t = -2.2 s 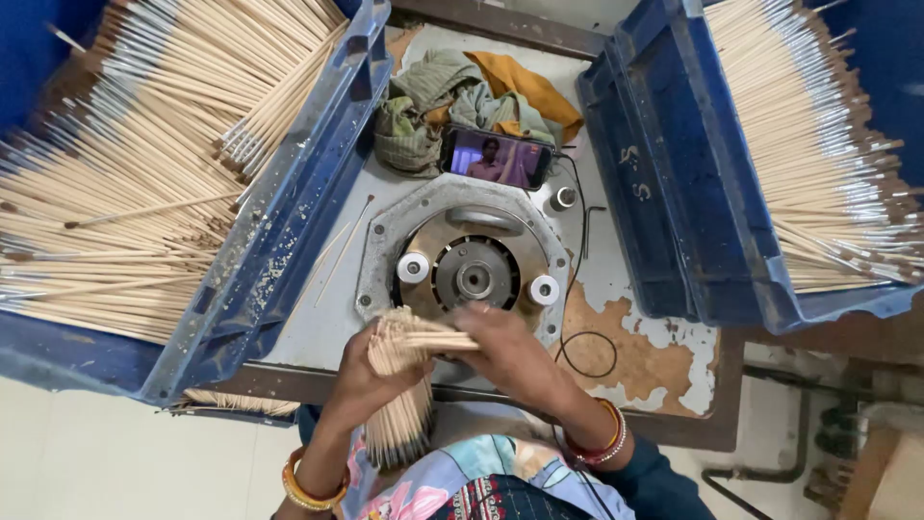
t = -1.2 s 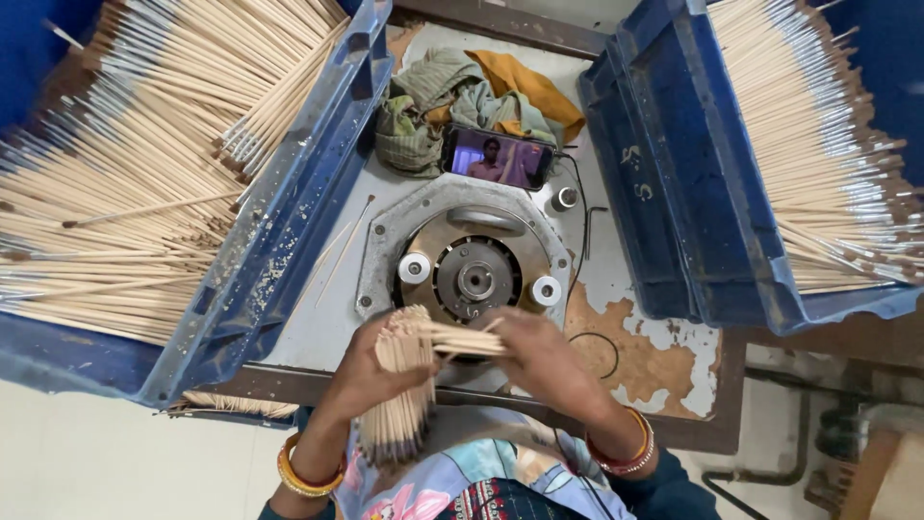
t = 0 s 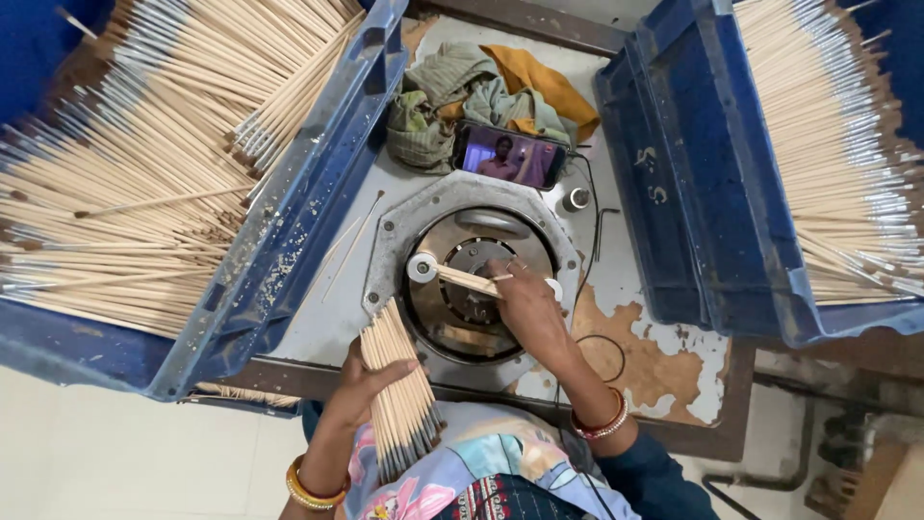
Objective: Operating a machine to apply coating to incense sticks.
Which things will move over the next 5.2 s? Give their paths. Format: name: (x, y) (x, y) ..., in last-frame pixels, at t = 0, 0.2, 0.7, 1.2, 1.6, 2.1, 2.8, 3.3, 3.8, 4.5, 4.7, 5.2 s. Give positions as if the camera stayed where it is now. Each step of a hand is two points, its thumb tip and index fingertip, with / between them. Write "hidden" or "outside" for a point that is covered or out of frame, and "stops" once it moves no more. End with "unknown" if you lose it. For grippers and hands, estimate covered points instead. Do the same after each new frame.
large bundle of wooden sticks with silver tips: (400, 393) (407, 386) (400, 393) (426, 393) (394, 386) (410, 383) (400, 386) (408, 390) (404, 387) (400, 388) (389, 407) (396, 385)
small bunch of wooden sticks: (474, 283) (466, 335) (475, 280) (450, 349) (479, 277) (431, 361) (481, 295) (497, 326) (414, 326) (403, 331) (411, 340) (585, 286)
left hand: (410, 363)/(399, 336) (431, 370)/(417, 330) (411, 359)/(406, 339) (441, 380)/(439, 338) (406, 356)/(395, 325) (443, 377)/(436, 332) (412, 359)/(404, 328) (421, 361)/(415, 334) (409, 361)/(416, 335) (401, 357)/(406, 327) (386, 387)/(410, 349) (392, 339)/(392, 325)
right hand: (505, 296)/(491, 267) (479, 337)/(462, 315) (511, 289)/(499, 262) (471, 366)/(473, 346) (522, 293)/(508, 269) (466, 362)/(453, 336) (478, 309)/(465, 291) (486, 354)/(471, 340) (436, 343)/(434, 312) (426, 343)/(423, 320) (430, 358)/(423, 336) (548, 283)/(545, 269)

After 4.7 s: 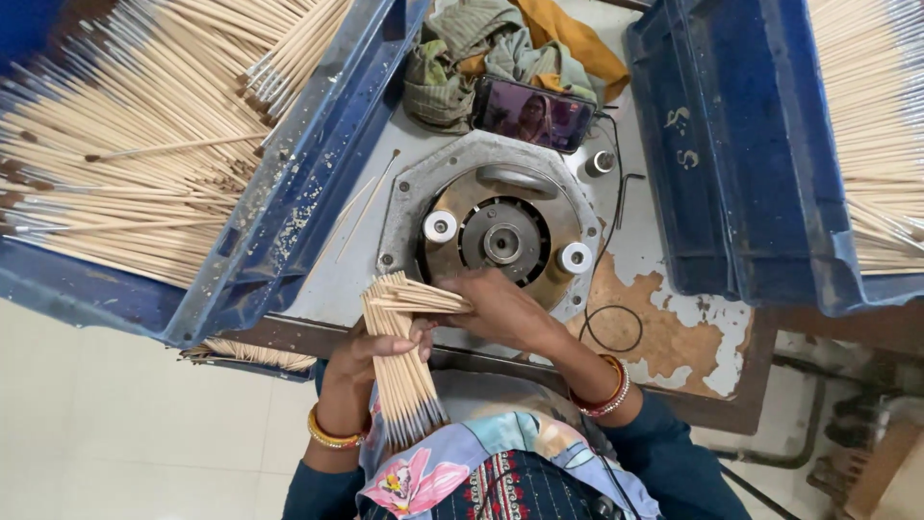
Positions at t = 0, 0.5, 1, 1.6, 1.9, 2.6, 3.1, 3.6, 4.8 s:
large bundle of wooden sticks with silver tips: (401, 364) (408, 345) (417, 348) (406, 348) (421, 344) (409, 340) (402, 352) (415, 346) (419, 346)
small bunch of wooden sticks: (427, 299) (617, 254) (546, 258) (500, 244) (451, 304) (492, 266) (491, 245) (479, 301) (497, 293)
left hand: (400, 344)/(425, 308) (406, 298)/(407, 285) (432, 333)/(423, 294) (410, 319)/(409, 297) (447, 330)/(431, 289) (424, 320)/(414, 288) (410, 320)/(408, 301) (449, 334)/(447, 289) (442, 329)/(437, 293)
right hand: (446, 319)/(439, 296) (577, 249)/(576, 234) (513, 259)/(502, 248) (526, 258)/(518, 229) (470, 322)/(465, 294) (508, 287)/(506, 246) (528, 259)/(520, 230) (508, 317)/(502, 302) (502, 313)/(506, 288)

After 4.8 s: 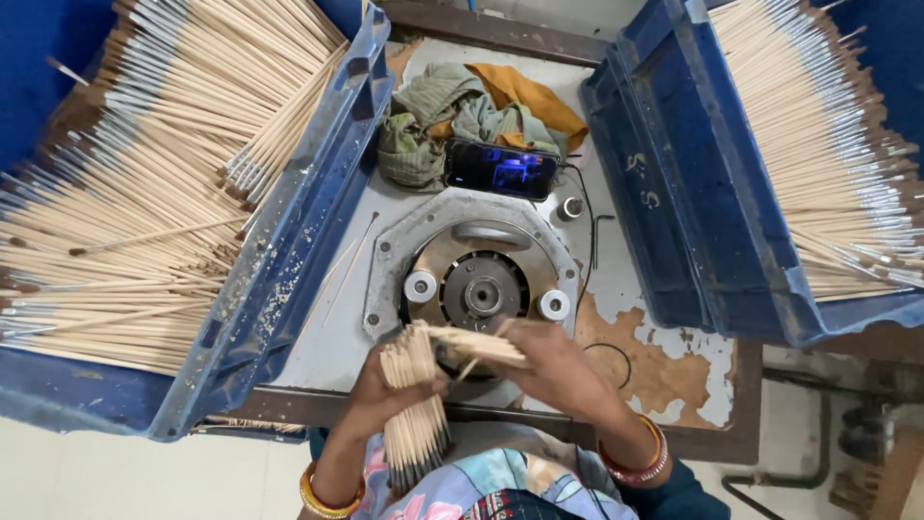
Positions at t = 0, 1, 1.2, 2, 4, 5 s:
large bundle of wooden sticks with silver tips: (413, 404) (402, 403) (397, 404) (403, 404) (415, 391) (425, 419)
small bunch of wooden sticks: (479, 347) (499, 294) (484, 295) (478, 296) (471, 338) (474, 382)
left hand: (433, 385)/(426, 350) (406, 359)/(406, 349) (397, 367)/(392, 348) (409, 380)/(402, 353) (428, 434)/(430, 394) (459, 402)/(449, 362)
right hand: (486, 365)/(487, 340) (533, 309)/(521, 285) (512, 311)/(504, 277) (509, 311)/(501, 276) (500, 360)/(494, 334) (507, 385)/(490, 354)

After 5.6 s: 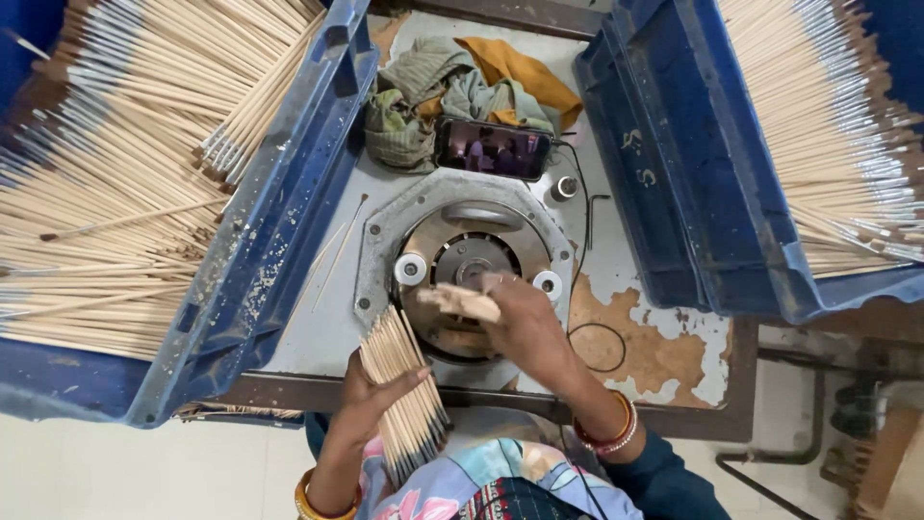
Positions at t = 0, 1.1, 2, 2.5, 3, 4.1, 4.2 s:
large bundle of wooden sticks with silver tips: (403, 396) (408, 372) (409, 370) (398, 382) (432, 383) (406, 388) (382, 383)
small bunch of wooden sticks: (465, 303) (505, 296) (765, 145) (773, 151) hidden hidden hidden
small bunch of wooden sticks: hidden hidden hidden hidden hidden (439, 344) (541, 279)
left hand: (420, 371)/(410, 347) (432, 355)/(426, 336) (414, 348)/(412, 332) (407, 359)/(400, 340) (462, 379)/(450, 339) (433, 373)/(422, 341) (399, 361)/(391, 336)
right hand: (478, 314)/(464, 281) (504, 323)/(494, 291) (787, 161)/(790, 150) (749, 166)/(747, 125) (486, 351)/(479, 335) (469, 348)/(469, 333) (538, 290)/(527, 277)

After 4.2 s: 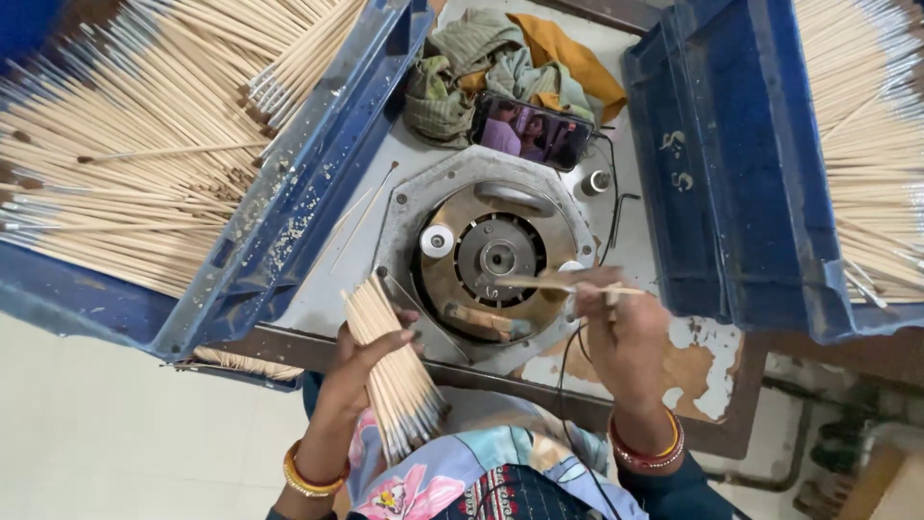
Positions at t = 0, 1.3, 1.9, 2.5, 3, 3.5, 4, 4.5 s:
large bundle of wooden sticks with silver tips: (393, 370) (360, 417) (336, 433) (402, 393) (401, 399) (399, 398) (426, 387) (395, 399)
small bunch of wooden sticks: (570, 286) (384, 368) (346, 350) (521, 251) (518, 312) (503, 270) (472, 360) (493, 276)
left hand: (413, 350)/(407, 324) (364, 379)/(360, 358) (339, 395)/(326, 383) (408, 363)/(403, 340) (427, 379)/(419, 352) (410, 356)/(411, 342) (454, 381)/(445, 342) (411, 370)/(405, 350)
right hand: (566, 296)/(556, 283) (422, 362)/(418, 346) (392, 350)/(384, 329) (525, 271)/(515, 262) (497, 327)/(490, 311) (527, 290)/(526, 264) (503, 363)/(497, 349) (513, 287)/(501, 263)

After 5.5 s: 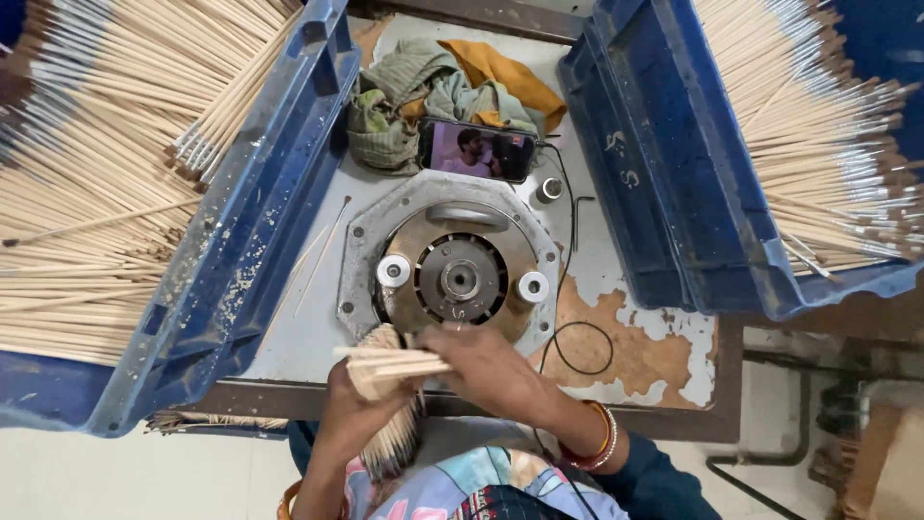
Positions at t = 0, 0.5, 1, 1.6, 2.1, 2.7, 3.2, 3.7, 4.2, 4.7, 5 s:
large bundle of wooden sticks with silver tips: (385, 404) (370, 406) (386, 394) (383, 399) (392, 393) (375, 407) (380, 410) (389, 400) (370, 409) (383, 380) (365, 412)
small bunch of wooden sticks: (401, 361) (448, 272) (502, 309) (404, 358) (473, 335) (459, 281) (457, 277) (404, 381) (447, 282) (478, 267) (450, 285)
left hand: (413, 383)/(404, 357) (374, 377)/(373, 362) (410, 377)/(400, 354) (408, 378)/(397, 346) (414, 373)/(401, 342) (384, 386)/(376, 365) (383, 371)/(377, 353) (416, 386)/(408, 355) (379, 379)/(376, 362) (409, 372)/(398, 351) (374, 380)/(375, 369)
right hand: (447, 361)/(444, 345) (485, 290)/(474, 270) (507, 327)/(501, 311) (454, 353)/(430, 331) (500, 349)/(495, 329) (480, 297)/(461, 279) (507, 291)/(494, 265) (458, 366)/(440, 347) (488, 292)/(470, 267) (509, 308)/(492, 271) (485, 291)/(468, 266)

